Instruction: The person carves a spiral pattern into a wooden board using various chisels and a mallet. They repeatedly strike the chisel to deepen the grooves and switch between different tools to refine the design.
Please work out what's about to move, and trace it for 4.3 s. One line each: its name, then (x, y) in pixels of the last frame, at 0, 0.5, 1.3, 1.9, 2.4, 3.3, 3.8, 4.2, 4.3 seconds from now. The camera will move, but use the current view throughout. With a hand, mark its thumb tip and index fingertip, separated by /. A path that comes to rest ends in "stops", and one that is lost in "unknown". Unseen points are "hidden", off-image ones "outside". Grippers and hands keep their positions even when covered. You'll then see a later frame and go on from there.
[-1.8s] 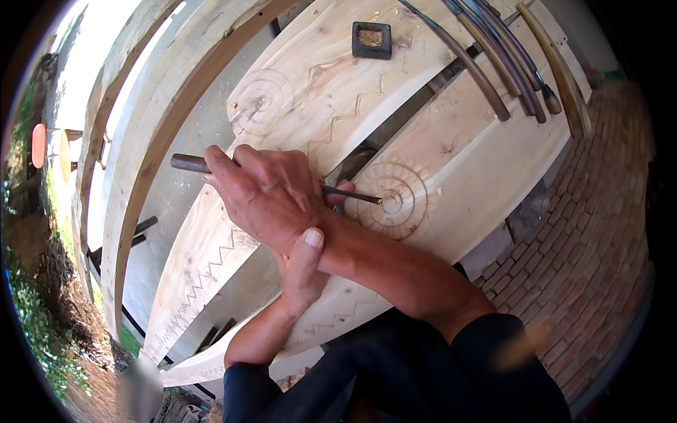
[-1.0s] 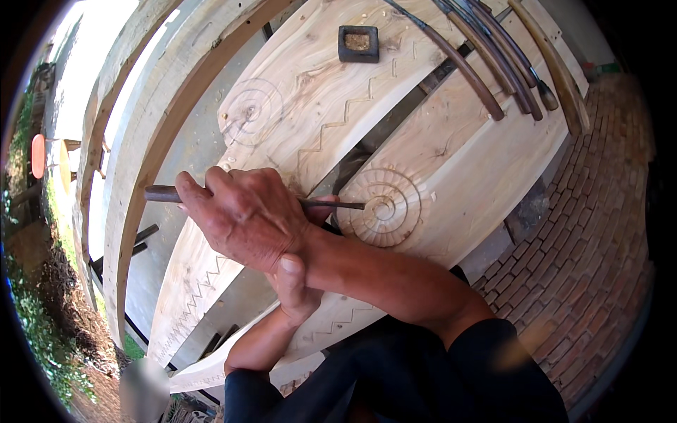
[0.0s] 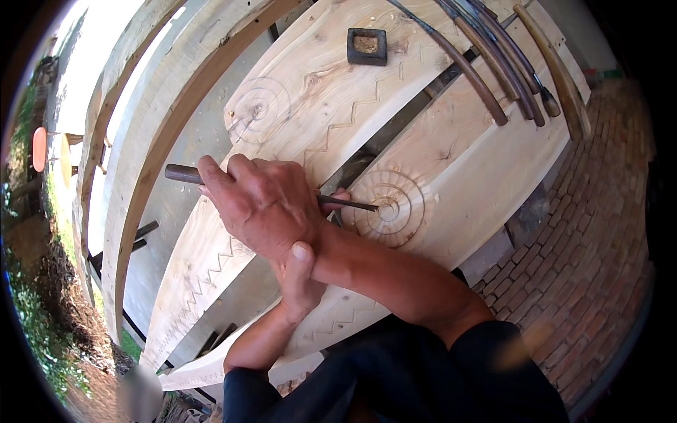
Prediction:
narrow chisel with dark wooden handle: (271, 189) (482, 104) (538, 217) (510, 177) (338, 83) (324, 119) (315, 123) (315, 126) (316, 132)
left hand: (294, 250)/(305, 184) (400, 254)/(383, 207) (403, 264)/(397, 257) (312, 165)/(315, 177) (343, 166)/(351, 148) (351, 167)/(361, 156) (350, 164)/(356, 153) (352, 165)/(358, 160) (353, 167)/(359, 165)
right hand: (216, 189)/(212, 164) (484, 50)/(461, 42) (582, 181)/(558, 155) (508, 165)/(501, 152) (303, 1)/(276, 42) (269, 59)/(258, 85) (256, 69)/(251, 94) (254, 80)/(252, 100) (256, 86)/(255, 105)

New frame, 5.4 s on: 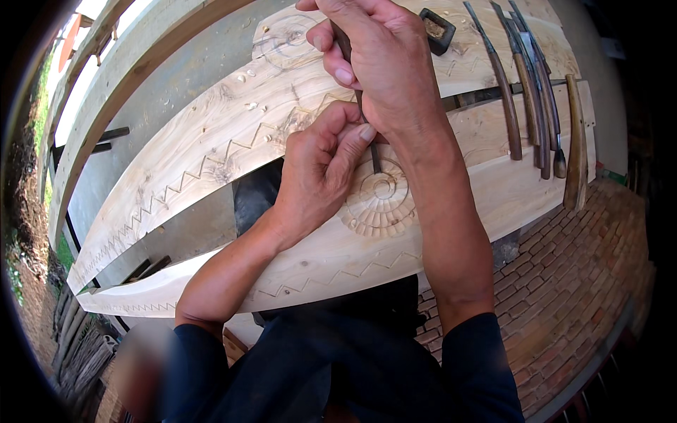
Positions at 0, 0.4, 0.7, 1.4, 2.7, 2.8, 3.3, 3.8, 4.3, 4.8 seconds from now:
narrow chisel with dark wooden handle: (353, 74) (348, 75) (346, 75) (344, 72) (347, 70) (346, 72) (344, 74) (349, 71) (344, 74) (334, 73)
left hand: (370, 125)/(375, 125) (368, 126)/(372, 124) (367, 128)/(370, 128) (366, 130)/(369, 131) (366, 128)/(372, 127) (365, 129)/(370, 129) (360, 136)/(368, 122) (366, 127)/(374, 123) (362, 130)/(368, 130) (360, 134)/(363, 137)
right hand: outside/(302, 13) (308, 3)/(296, 23) (305, 7)/(296, 29) (306, 10)/(298, 31) (311, 4)/(307, 31) (310, 7)/(305, 33) (307, 4)/(295, 22) outside/(309, 24) (303, 3)/(298, 31) (291, 22)/(287, 37)

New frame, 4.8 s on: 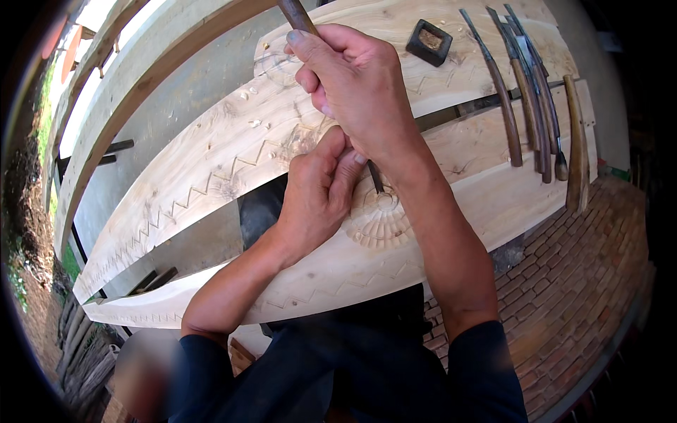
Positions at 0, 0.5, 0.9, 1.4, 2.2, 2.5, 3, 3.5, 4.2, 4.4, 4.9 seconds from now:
narrow chisel with dark wooden handle: (334, 90) (401, 70) (387, 79) (383, 82) (378, 91) (388, 85) (373, 85) (338, 84) (511, 98) (574, 80) (536, 12)
left hand: (362, 149)/(365, 151) (364, 149)/(380, 146) (372, 164)/(381, 158) (374, 168)/(377, 158) (381, 167)/(383, 164) (376, 163)/(382, 159) (371, 163)/(378, 160) (370, 159)/(372, 138) (358, 148)/(372, 139) (362, 147)/(374, 137) (367, 154)/(378, 143)
right hand: (291, 40)/(287, 55) outside/(373, 6) (378, 2)/(360, 23) (368, 9)/(354, 30) (361, 17)/(351, 38) (381, 9)/(360, 29) (364, 2)/(332, 28) (303, 34)/(297, 53) (570, 53)/(539, 55) unknown

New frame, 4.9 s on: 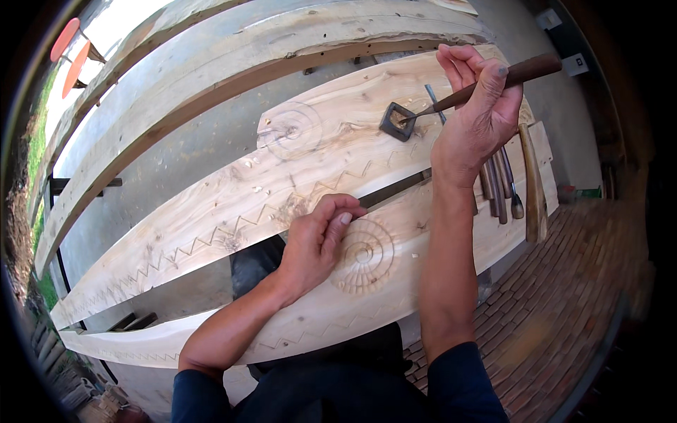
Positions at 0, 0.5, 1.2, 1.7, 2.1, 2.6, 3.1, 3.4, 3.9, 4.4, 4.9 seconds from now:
narrow chisel with dark wooden handle: (478, 89) (438, 155) (415, 160) (412, 163) (413, 164) (409, 165) (400, 163) (393, 163) (409, 160) stops
left hand: (346, 214)/(354, 205) (395, 197)/(404, 191) (389, 207)/(385, 195) (389, 207)/(382, 199) (388, 208)/(382, 200) (388, 212)/(386, 199) (385, 209)/(383, 198) stops
right hand: (505, 65)/(480, 57) (486, 108)/(444, 103) (457, 105)/(426, 123) (457, 100)/(425, 124) (458, 99)/(426, 120) (457, 96)/(421, 122) (437, 95)/(407, 119) (421, 99)/(396, 124) (449, 93)/(417, 118) stops

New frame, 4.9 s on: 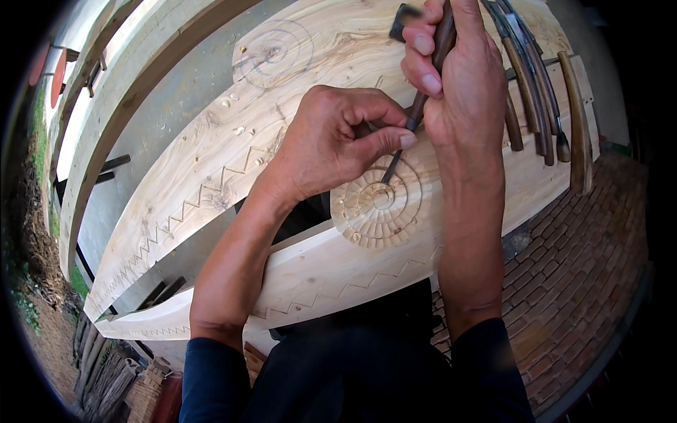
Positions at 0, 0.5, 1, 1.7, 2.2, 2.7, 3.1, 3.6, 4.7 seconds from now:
narrow chisel with dark wooden handle: (429, 76) (421, 78) (409, 75) (430, 72) (424, 73) (410, 73) (415, 72) (430, 73) (410, 76)
right hand: outside/(434, 15) outside/(423, 11) outside/(401, 24) outside/(432, 17) outside/(425, 16) outside/(402, 19) outside/(405, 21) outside/(428, 13) outside/(403, 23)

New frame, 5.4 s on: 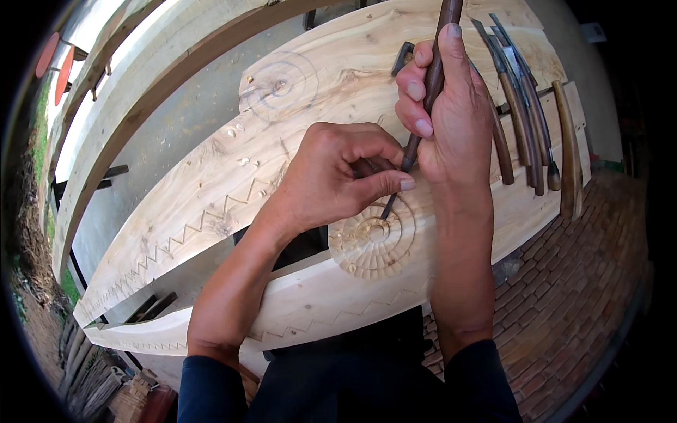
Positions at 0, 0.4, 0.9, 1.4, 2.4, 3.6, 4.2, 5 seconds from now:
narrow chisel with dark wooden handle: (426, 108) (417, 110) (437, 123) (504, 160) (479, 162) (470, 157) (475, 157) (471, 163)
left hand: (402, 181)/(397, 171) (395, 183)/(391, 173) (399, 186)/(393, 175) (443, 214)/(442, 163) (487, 196)/(482, 138) (470, 185)/(472, 133) (462, 186)/(472, 135) (462, 189)/(477, 139)
right hand: (459, 27)/(423, 56) (444, 32)/(411, 64) (473, 43)/(440, 59) (565, 132)/(536, 116) (567, 107)/(538, 121) (547, 88)/(522, 106) (541, 92)/(516, 106) (560, 25)/(535, 45)

